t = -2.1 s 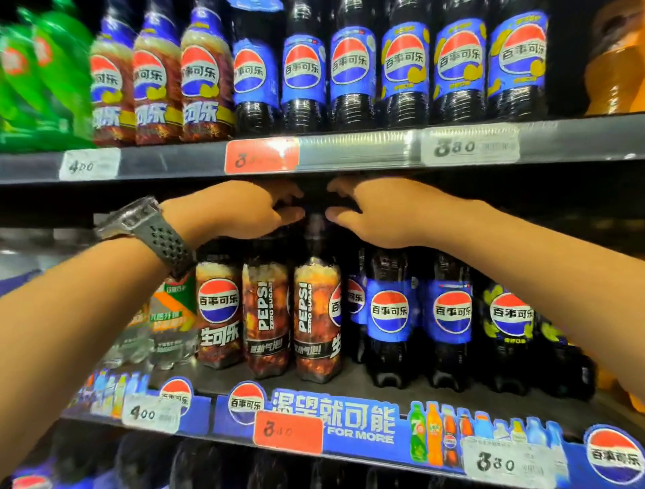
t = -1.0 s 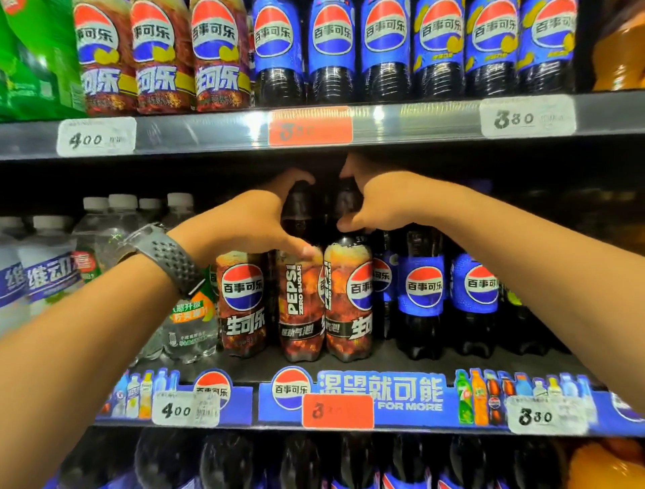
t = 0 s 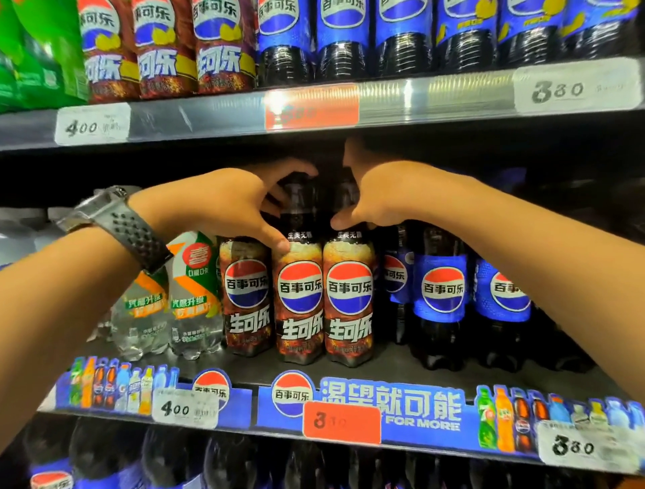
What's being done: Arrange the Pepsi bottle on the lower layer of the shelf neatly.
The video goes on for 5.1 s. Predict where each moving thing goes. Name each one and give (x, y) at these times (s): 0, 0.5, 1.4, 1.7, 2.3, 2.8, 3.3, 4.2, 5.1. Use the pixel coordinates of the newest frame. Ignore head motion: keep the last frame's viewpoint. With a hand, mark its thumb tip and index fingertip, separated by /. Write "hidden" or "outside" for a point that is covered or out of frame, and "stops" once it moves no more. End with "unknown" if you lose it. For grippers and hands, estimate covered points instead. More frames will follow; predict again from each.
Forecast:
small blue-label Pepsi bottle: (440, 286) (440, 286) (440, 286) (440, 286) (440, 286) (440, 280) (440, 280) (449, 279) (457, 281)
left hand: (294, 248)/(316, 167) (270, 211)/(282, 149) (249, 193)/(260, 177) (241, 195)/(250, 170) (223, 195)/(235, 171) (378, 181)/(394, 151) (410, 182)/(403, 183) (411, 175)/(409, 168) (425, 169)/(415, 164)
right hand: (331, 224)/(345, 137) (318, 208)/(342, 146) (271, 194)/(285, 159) (325, 194)/(338, 173) (326, 192)/(338, 171) (414, 196)/(433, 184) (421, 187)/(433, 179) (437, 182)/(443, 171) (445, 180)/(445, 170)

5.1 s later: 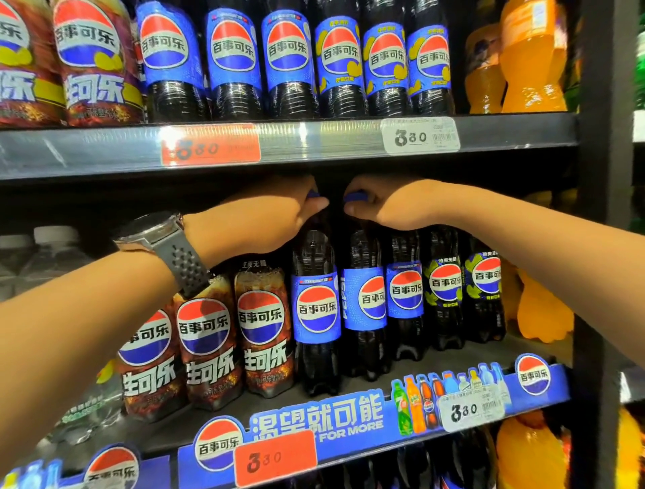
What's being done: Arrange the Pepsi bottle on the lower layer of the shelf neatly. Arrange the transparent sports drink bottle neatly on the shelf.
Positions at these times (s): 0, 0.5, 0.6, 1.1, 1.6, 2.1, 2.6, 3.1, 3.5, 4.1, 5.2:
transparent 7UP bottle with orange and green label: (93, 398) (93, 398) (93, 398) (93, 398) (93, 398) (93, 398) (93, 398) (93, 398) (93, 398) (0, 349) (37, 345)
left hand: (325, 197)/(316, 193) (321, 202)/(308, 198) (322, 204)/(309, 198) (319, 203)/(305, 205) (317, 205)/(309, 208) (319, 205)/(312, 206) (281, 195)/(287, 175) (92, 219)/(105, 185) (10, 239)/(14, 203) outside/(17, 231) outside
right hand: (343, 205)/(342, 196) (332, 207)/(340, 199) (341, 196)/(349, 197) (378, 207)/(378, 201) (351, 185)/(345, 176) (336, 207)/(339, 198) (305, 195)/(305, 172) (126, 229)/(123, 188) (23, 255)/(77, 254) outside/(78, 261) outside

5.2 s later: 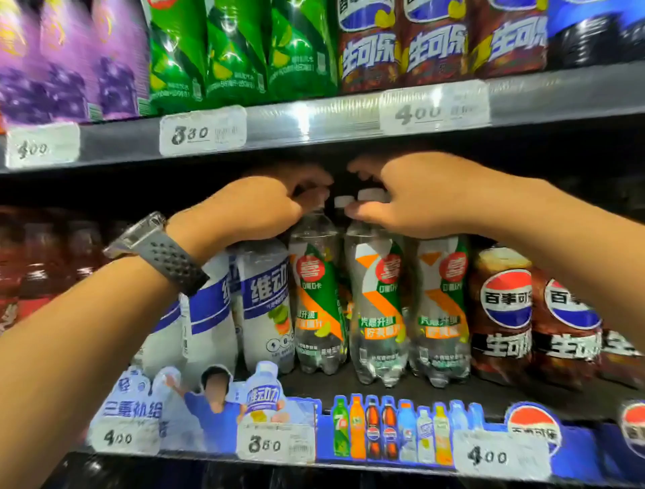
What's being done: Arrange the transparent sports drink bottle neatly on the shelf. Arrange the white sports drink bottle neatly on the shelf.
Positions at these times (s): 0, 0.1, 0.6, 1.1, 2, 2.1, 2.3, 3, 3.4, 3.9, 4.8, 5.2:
transparent 7UP bottle with orange and green label: (377, 292) (375, 293) (388, 294) (397, 293) (487, 263) stops
transparent 7UP bottle with orange and green label: (317, 287) (317, 288) (319, 291) (318, 292) (316, 308) stops
white sports drink bottle with blue label: (210, 308) (210, 308) (210, 308) (210, 308) (206, 305) (204, 304) (204, 302) (215, 300) (213, 301) (212, 300) (221, 301) (223, 299)
white sports drink bottle with blue label: (161, 333) (161, 333) (161, 333) (161, 333) (161, 333) (161, 333) (161, 333) (161, 333) (161, 333) (161, 333) (164, 302) (165, 301)
left hand: (327, 193)/(332, 177) (314, 205)/(315, 196) (328, 203)/(325, 202) (326, 197)/(324, 200) (206, 228)/(211, 217) (211, 232)/(209, 219) (215, 232)/(194, 224) (202, 231)/(211, 218) (205, 234)/(206, 222) (198, 235)/(203, 225) (158, 240)/(158, 226) (153, 243)/(162, 223)
right hand: (343, 207)/(366, 189) (321, 205)/(349, 203) (354, 210)/(346, 208) (360, 212)/(344, 200) (232, 227)/(246, 229) (237, 232)/(255, 239) (246, 231)/(267, 234) (246, 226)/(250, 221) (242, 226)/(248, 219) (234, 221)/(244, 212) (163, 239)/(194, 231) (155, 243)/(193, 225)

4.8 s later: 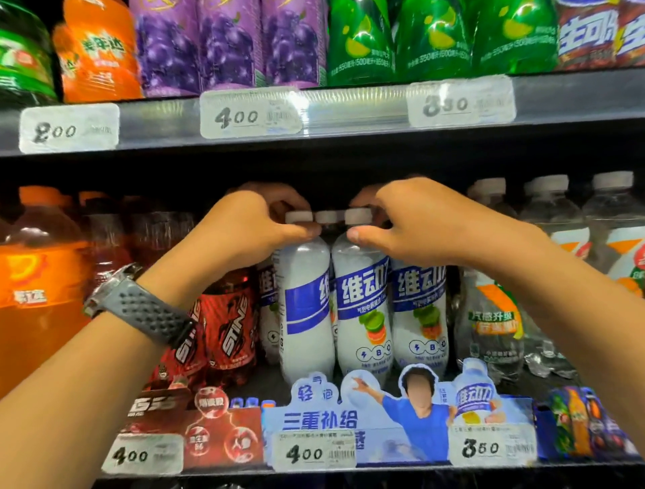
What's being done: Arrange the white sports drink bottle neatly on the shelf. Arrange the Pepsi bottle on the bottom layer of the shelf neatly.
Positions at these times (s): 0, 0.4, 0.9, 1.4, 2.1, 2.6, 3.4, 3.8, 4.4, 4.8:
left hand: (320, 230)/(312, 215) (326, 233)/(317, 211) (313, 238)/(319, 203) (317, 244)/(316, 202) (309, 305)/(316, 277) outside outside outside outside outside
right hand: (341, 229)/(356, 220) (336, 233)/(352, 214) (333, 233)/(358, 212) (338, 232)/(358, 215) (386, 273)/(381, 262) outside outside outside outside outside

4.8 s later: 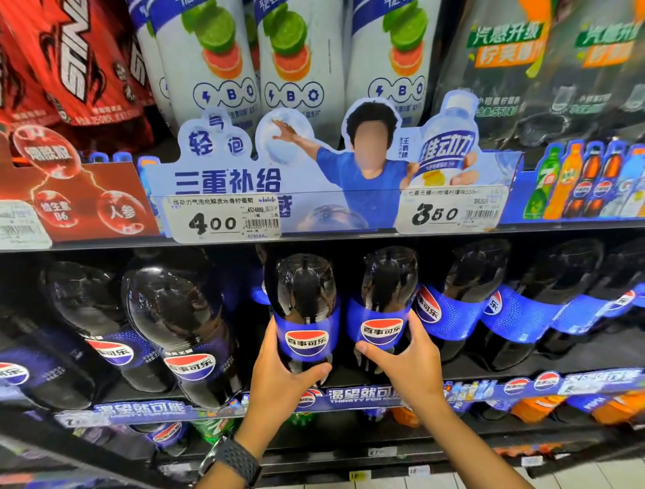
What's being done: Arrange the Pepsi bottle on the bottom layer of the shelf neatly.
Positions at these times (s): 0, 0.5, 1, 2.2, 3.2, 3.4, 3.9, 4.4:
large blue-label Pepsi bottle: (529, 308) (529, 308) (529, 308) (547, 306) (535, 305) (535, 308) (532, 304) (530, 306)
left hand: (332, 368)/(295, 316) (333, 362)/(295, 312) (311, 359)/(289, 330) (468, 336)/(413, 281) (470, 348)/(423, 300) (467, 348)/(420, 292) (472, 355)/(428, 311) (470, 348)/(425, 301)
right hand: (360, 345)/(390, 308) (360, 349)/(393, 304) (385, 350)/(397, 307) (503, 330)/(552, 293) (515, 332)/(530, 291) (517, 345)/(542, 297) (502, 331)/(530, 293) (503, 346)/(537, 298)

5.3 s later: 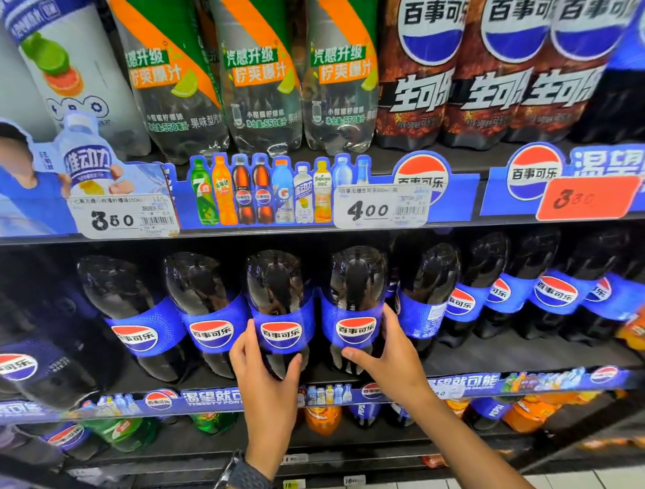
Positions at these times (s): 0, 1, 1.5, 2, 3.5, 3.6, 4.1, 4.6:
medium blue-label Pepsi bottle: (426, 302) (427, 304) (430, 305) (421, 306) (422, 304) (423, 305) (421, 306) (445, 300)
medium blue-label Pepsi bottle: (471, 290) (480, 290) (478, 288) (487, 297) (503, 299) stops
left hand: (297, 357)/(252, 320) (429, 346)/(395, 301) (435, 338)/(407, 294) (421, 340)/(390, 290) (437, 351)/(408, 310) (434, 352)/(410, 311) (439, 351)/(406, 316) (473, 331)/(465, 310)
right hand: (342, 351)/(366, 303) (463, 317)/(489, 286) (448, 296)/(485, 281) (468, 316)/(491, 291) (469, 342)/(490, 304) (469, 342)/(488, 306) (467, 341)/(485, 307) (555, 309)/(555, 295)

